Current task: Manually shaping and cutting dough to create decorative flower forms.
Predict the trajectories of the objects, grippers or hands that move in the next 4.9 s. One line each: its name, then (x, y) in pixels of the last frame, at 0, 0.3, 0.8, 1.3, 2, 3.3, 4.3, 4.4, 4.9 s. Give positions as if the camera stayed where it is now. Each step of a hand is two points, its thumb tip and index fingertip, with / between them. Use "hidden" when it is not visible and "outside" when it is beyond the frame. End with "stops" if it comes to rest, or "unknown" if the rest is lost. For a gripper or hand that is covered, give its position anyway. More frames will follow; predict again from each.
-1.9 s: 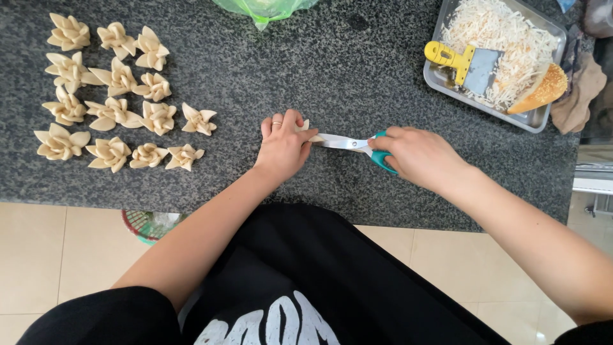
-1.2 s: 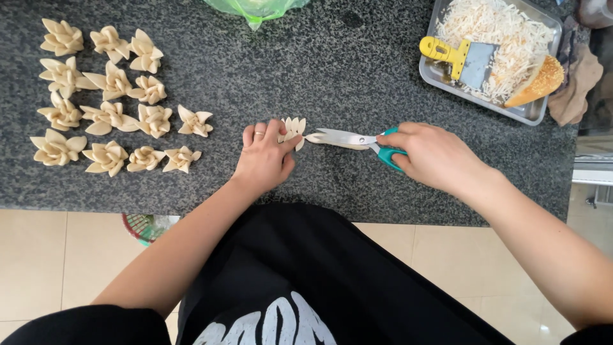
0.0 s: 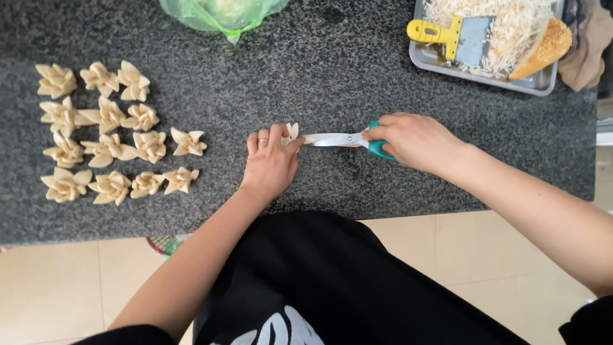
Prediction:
teal-handled scissors: (352, 140) (350, 142) (371, 144) (369, 144) (361, 140) (364, 133) (377, 147) (376, 151) (361, 150)
cluster of dough petals: (287, 135) (289, 139) (289, 142) (291, 139) (287, 132) (276, 112) (293, 129) (292, 132) (291, 139)
left hand: (293, 156)/(300, 141) (299, 152)/(297, 143) (298, 146)/(293, 140) (297, 142)/(295, 139) (296, 137)/(289, 140) (281, 137)/(278, 110) (298, 160)/(296, 133) (298, 162)/(297, 135) (300, 171)/(302, 144)
right hand: (388, 149)/(373, 140) (384, 146)/(371, 144) (407, 161)/(394, 150) (402, 159)/(391, 148) (396, 161)/(383, 148) (395, 151)/(378, 136) (406, 172)/(398, 154) (404, 175)/(395, 157) (390, 167)/(381, 152)

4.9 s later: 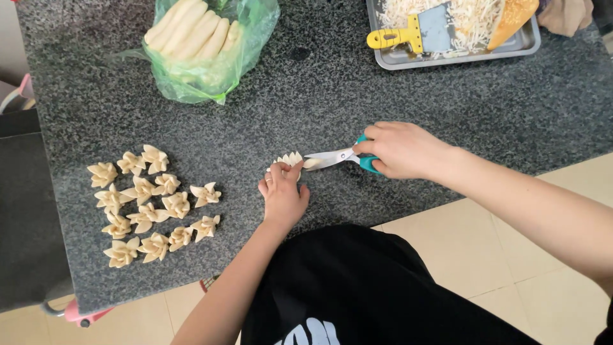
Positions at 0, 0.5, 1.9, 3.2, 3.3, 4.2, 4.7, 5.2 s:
teal-handled scissors: (345, 156) (347, 156) (356, 153) (368, 153) (369, 153) (359, 151) (353, 150) (370, 147)
left hand: (304, 189)/(300, 165) (307, 193)/(304, 167) (300, 195)/(307, 170) (303, 163)/(295, 155) (304, 165)/(299, 160) (308, 177)/(309, 161) (310, 177)/(312, 162) (299, 186)/(302, 173)
right hand: (376, 164)/(365, 153) (380, 160)/(364, 154) (388, 157)/(372, 149) (405, 159)/(392, 152) (406, 159)/(392, 153) (391, 153)/(374, 144) (382, 145)/(370, 147) (405, 152)/(391, 146)

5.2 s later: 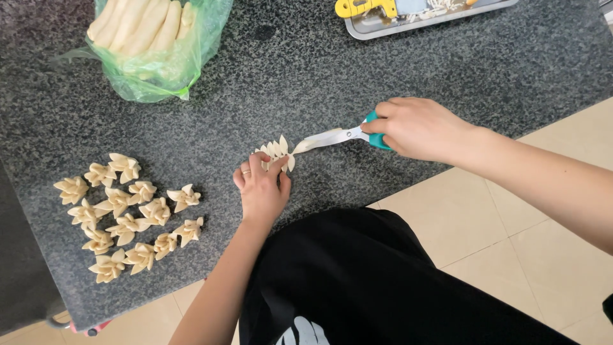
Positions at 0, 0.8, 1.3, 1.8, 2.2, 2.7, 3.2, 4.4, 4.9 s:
left hand: (283, 176)/(285, 162) (298, 172)/(295, 159) (294, 168)/(295, 153) (297, 161)/(298, 151) (304, 160)/(296, 150) (293, 153)/(286, 143) (294, 156)/(297, 147) (296, 177)/(299, 160) (299, 174)/(299, 155)
right hand: (388, 137)/(373, 131) (383, 140)/(369, 132) (376, 136)/(361, 128) (374, 137)/(357, 130) (371, 128)/(359, 132) (395, 136)/(381, 132) (381, 142)/(367, 131) (387, 137)/(375, 129) (383, 135)/(368, 127)

